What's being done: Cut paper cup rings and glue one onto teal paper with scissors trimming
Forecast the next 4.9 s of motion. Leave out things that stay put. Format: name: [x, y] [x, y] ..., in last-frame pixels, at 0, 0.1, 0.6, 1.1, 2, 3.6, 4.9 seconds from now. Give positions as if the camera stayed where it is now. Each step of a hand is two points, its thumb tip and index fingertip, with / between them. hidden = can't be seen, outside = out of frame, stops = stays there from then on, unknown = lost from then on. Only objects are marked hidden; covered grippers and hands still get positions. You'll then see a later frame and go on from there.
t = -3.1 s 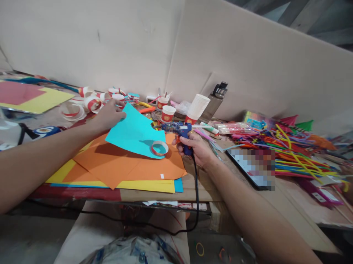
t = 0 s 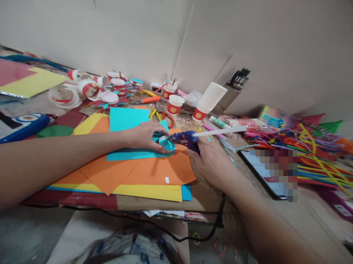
blue hot glue gun: [186, 138] [185, 137] [187, 139] [181, 139] [196, 135] [199, 133] [189, 132]
teal paper sheet with cut-out corner: [137, 133] [137, 133] [137, 133] [137, 133] [138, 138] [131, 155] [134, 164]
left hand: [167, 152]/[170, 138] [167, 152]/[169, 138] [167, 151]/[170, 138] [167, 152]/[169, 138] [155, 126]/[159, 117] [146, 133]/[139, 126] [164, 141]/[172, 126]
right hand: [187, 147]/[188, 146] [186, 147]/[186, 143] [190, 147]/[189, 145] [182, 148]/[182, 145] [196, 145]/[194, 137] [196, 142]/[196, 134] [189, 141]/[190, 137]

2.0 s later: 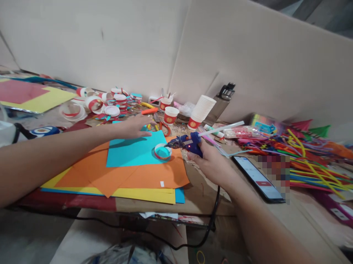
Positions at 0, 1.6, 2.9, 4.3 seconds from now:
blue hot glue gun: [188, 142] [190, 140] [182, 140] [177, 142]
teal paper sheet with cut-out corner: [136, 146] [129, 162] [132, 169] [132, 169]
left hand: [152, 135]/[156, 127] [144, 141]/[138, 135] [160, 148]/[167, 134] [160, 149]/[167, 134]
right hand: [188, 151]/[187, 144] [188, 148]/[188, 142] [182, 147]/[183, 144] [179, 148]/[179, 146]

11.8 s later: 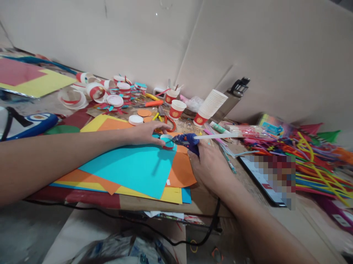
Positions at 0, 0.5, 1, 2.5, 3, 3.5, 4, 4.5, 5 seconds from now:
blue hot glue gun: [188, 141] [192, 139] [192, 139] [194, 135] [190, 136] [182, 134] [178, 134] [179, 134] [181, 135]
teal paper sheet with cut-out corner: [138, 166] [136, 162] [134, 162] [150, 176] [147, 178] stops
red and white paper cup ring: [167, 142] [167, 141] [166, 142] [163, 138] stops
left hand: [167, 145]/[171, 129] [157, 138]/[165, 133] [154, 146]/[160, 136] [169, 134]/[170, 127] [166, 144]/[170, 127] stops
right hand: [192, 150]/[190, 146] [191, 147]/[192, 144] [193, 148]/[193, 145] [194, 145]/[194, 141] [189, 145]/[189, 139] [183, 142]/[185, 139] [180, 142]/[181, 139] [180, 142]/[181, 140] [185, 144]/[184, 141]

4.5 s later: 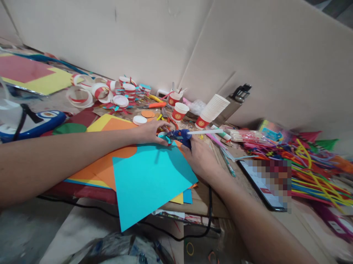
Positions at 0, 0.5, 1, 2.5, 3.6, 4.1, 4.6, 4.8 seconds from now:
blue hot glue gun: [182, 136] [183, 138] [182, 136] [194, 138] [197, 137] [197, 136] [197, 136] [194, 136]
teal paper sheet with cut-out corner: [150, 178] [150, 178] [150, 178] [150, 178] [156, 174] [175, 170] stops
left hand: [169, 146]/[172, 128] [168, 146]/[172, 128] [169, 146]/[173, 129] [158, 137]/[159, 133] [153, 142]/[146, 136] [153, 142]/[138, 137] [161, 143]/[166, 128] [161, 142]/[165, 128]
right hand: [182, 144]/[184, 142] [187, 146]/[187, 143] [185, 144]/[186, 142] [191, 145]/[189, 143] [192, 145]/[191, 143] unknown

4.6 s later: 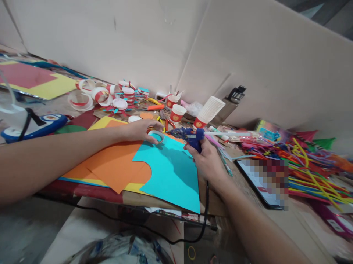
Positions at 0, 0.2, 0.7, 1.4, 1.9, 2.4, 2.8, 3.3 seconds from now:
blue hot glue gun: [192, 136] [190, 136] [175, 132] [171, 133] [172, 134] [169, 132] [169, 132] [176, 132]
right hand: [188, 144]/[188, 136] [186, 145]/[187, 137] [175, 141]/[175, 134] [172, 140]/[172, 132] [176, 143]/[176, 138] [172, 141]/[172, 133] [172, 142]/[173, 134] [179, 141]/[180, 135]

